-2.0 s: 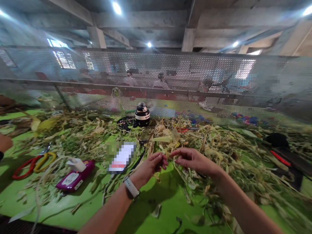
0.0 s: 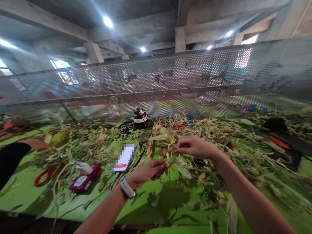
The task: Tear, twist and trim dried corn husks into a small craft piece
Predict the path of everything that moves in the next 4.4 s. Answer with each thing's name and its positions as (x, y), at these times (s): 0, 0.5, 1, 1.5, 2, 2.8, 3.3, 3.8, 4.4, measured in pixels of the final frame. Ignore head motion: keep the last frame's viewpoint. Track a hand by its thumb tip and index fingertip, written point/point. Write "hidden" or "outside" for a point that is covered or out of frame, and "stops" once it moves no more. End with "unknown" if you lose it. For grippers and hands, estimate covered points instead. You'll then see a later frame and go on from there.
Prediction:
twisted corn husk strip: (170, 158) (160, 157) (163, 154) (161, 148) (163, 150) (165, 151) (165, 149) stops
left hand: (169, 167)/(167, 176) (159, 150)/(158, 156) (157, 161)/(160, 164) (154, 148)/(156, 153) (162, 147)/(161, 152) unknown
right hand: (176, 152)/(179, 154) (163, 159)/(169, 162) (164, 155)/(166, 158) (168, 145)/(171, 147) (165, 147)/(168, 154) (166, 148)/(169, 154) (167, 152)/(166, 148) (170, 152)/(164, 147) (169, 151)/(166, 145)

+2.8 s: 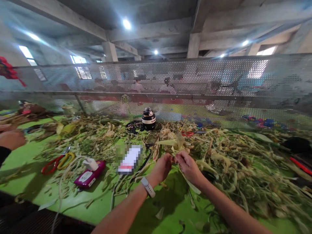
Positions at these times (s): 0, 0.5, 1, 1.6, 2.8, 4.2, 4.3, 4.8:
right hand: (176, 156)/(178, 162) (177, 161)/(175, 156) (179, 161)/(173, 154) (178, 160)/(175, 152) (184, 158)/(186, 161) (171, 162)/(170, 160) (171, 161)/(171, 158) (170, 164)/(168, 165)

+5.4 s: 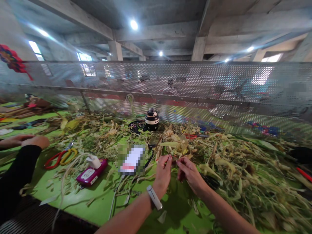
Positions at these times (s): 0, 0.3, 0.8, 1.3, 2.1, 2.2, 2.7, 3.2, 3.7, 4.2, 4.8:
twisted corn husk strip: (174, 161) (173, 161) (179, 158) (182, 159) (183, 162) (182, 163) (186, 164) (183, 164) (186, 170) (186, 175) (185, 170)
left hand: (171, 157)/(174, 160) (171, 160)/(174, 161) (177, 165)/(179, 157) (181, 169)/(186, 165) (187, 173)/(185, 173) (187, 171)/(185, 170) (184, 174)/(188, 175) (186, 171)/(183, 173) (187, 182)/(186, 185) (185, 183)/(189, 186) (185, 172)/(183, 174)
right hand: (177, 161)/(178, 165) (175, 165)/(176, 169) (179, 159)/(181, 162) (183, 158)/(185, 161) (181, 158)/(183, 162) (182, 158)/(184, 161) (186, 156)/(187, 158) (182, 160)/(183, 162) (190, 162)/(189, 161) (182, 164)/(182, 164) (183, 171)/(192, 182)

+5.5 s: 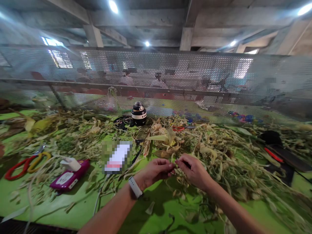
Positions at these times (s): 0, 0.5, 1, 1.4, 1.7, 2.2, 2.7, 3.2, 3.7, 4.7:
twisted corn husk strip: (175, 161) (172, 165) (171, 168) (172, 168) (172, 167) (171, 165) (173, 160) (175, 160) (173, 162) (173, 155)
left hand: (174, 167)/(171, 168) (171, 168)/(171, 165) (172, 168)/(170, 168) (170, 166)/(169, 165) (170, 169)/(171, 164) (172, 166)/(174, 161) (169, 163)/(172, 157) (172, 166)/(173, 157) (171, 164)/(172, 157) (167, 156)/(166, 154)
right hand: (176, 161)/(179, 168) (175, 177)/(172, 171) (172, 173)/(172, 173) (173, 174)/(174, 175) (173, 174)/(173, 176) (171, 174)/(171, 175) (176, 161)/(175, 158) (179, 159)/(179, 158) (177, 166)/(174, 169) (183, 156)/(182, 157)

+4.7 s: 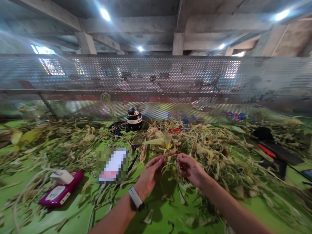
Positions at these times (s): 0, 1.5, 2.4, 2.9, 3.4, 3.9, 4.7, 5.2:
twisted corn husk strip: (169, 159) (168, 165) (169, 165) (169, 169) (170, 168) (174, 164) (173, 163) (171, 161)
left hand: (163, 160)/(163, 158) (166, 163)/(163, 163) (168, 165)/(167, 166) (168, 171)/(170, 171) (174, 174)/(174, 173) (171, 172)/(175, 168) (169, 168)/(169, 170) (160, 160)/(158, 161)
right hand: (179, 158)/(179, 159) (173, 165)/(173, 167) (171, 168)/(174, 171) (171, 172)/(173, 177) (171, 167)/(173, 171) (172, 163)/(175, 167) (174, 159)/(176, 165) (187, 148)/(189, 152)

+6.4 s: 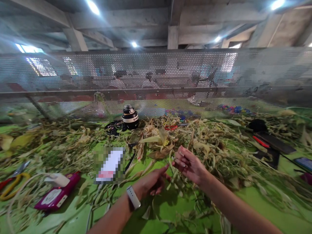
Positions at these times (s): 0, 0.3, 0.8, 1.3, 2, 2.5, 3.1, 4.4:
twisted corn husk strip: (171, 161) (171, 169) (156, 150) (139, 144) (140, 144) (146, 147) (149, 146) (146, 142)
black-handled scissors: (188, 165) (188, 165) (188, 165) (186, 164) (194, 150) (170, 163) (170, 160) (179, 167)
left hand: (169, 165)/(169, 181) (173, 181)/(171, 188) (153, 151)/(152, 150) (140, 145)/(137, 144) (141, 145)/(141, 147) (146, 147)/(145, 148) (150, 149)/(148, 150) (145, 147)/(145, 145)
right hand: (180, 149)/(185, 157) (180, 151)/(184, 160) (187, 151)/(194, 160) (191, 164)/(192, 164) (196, 150)/(196, 149) (169, 172)/(175, 170) (169, 168)/(174, 168) (174, 173)/(180, 172)

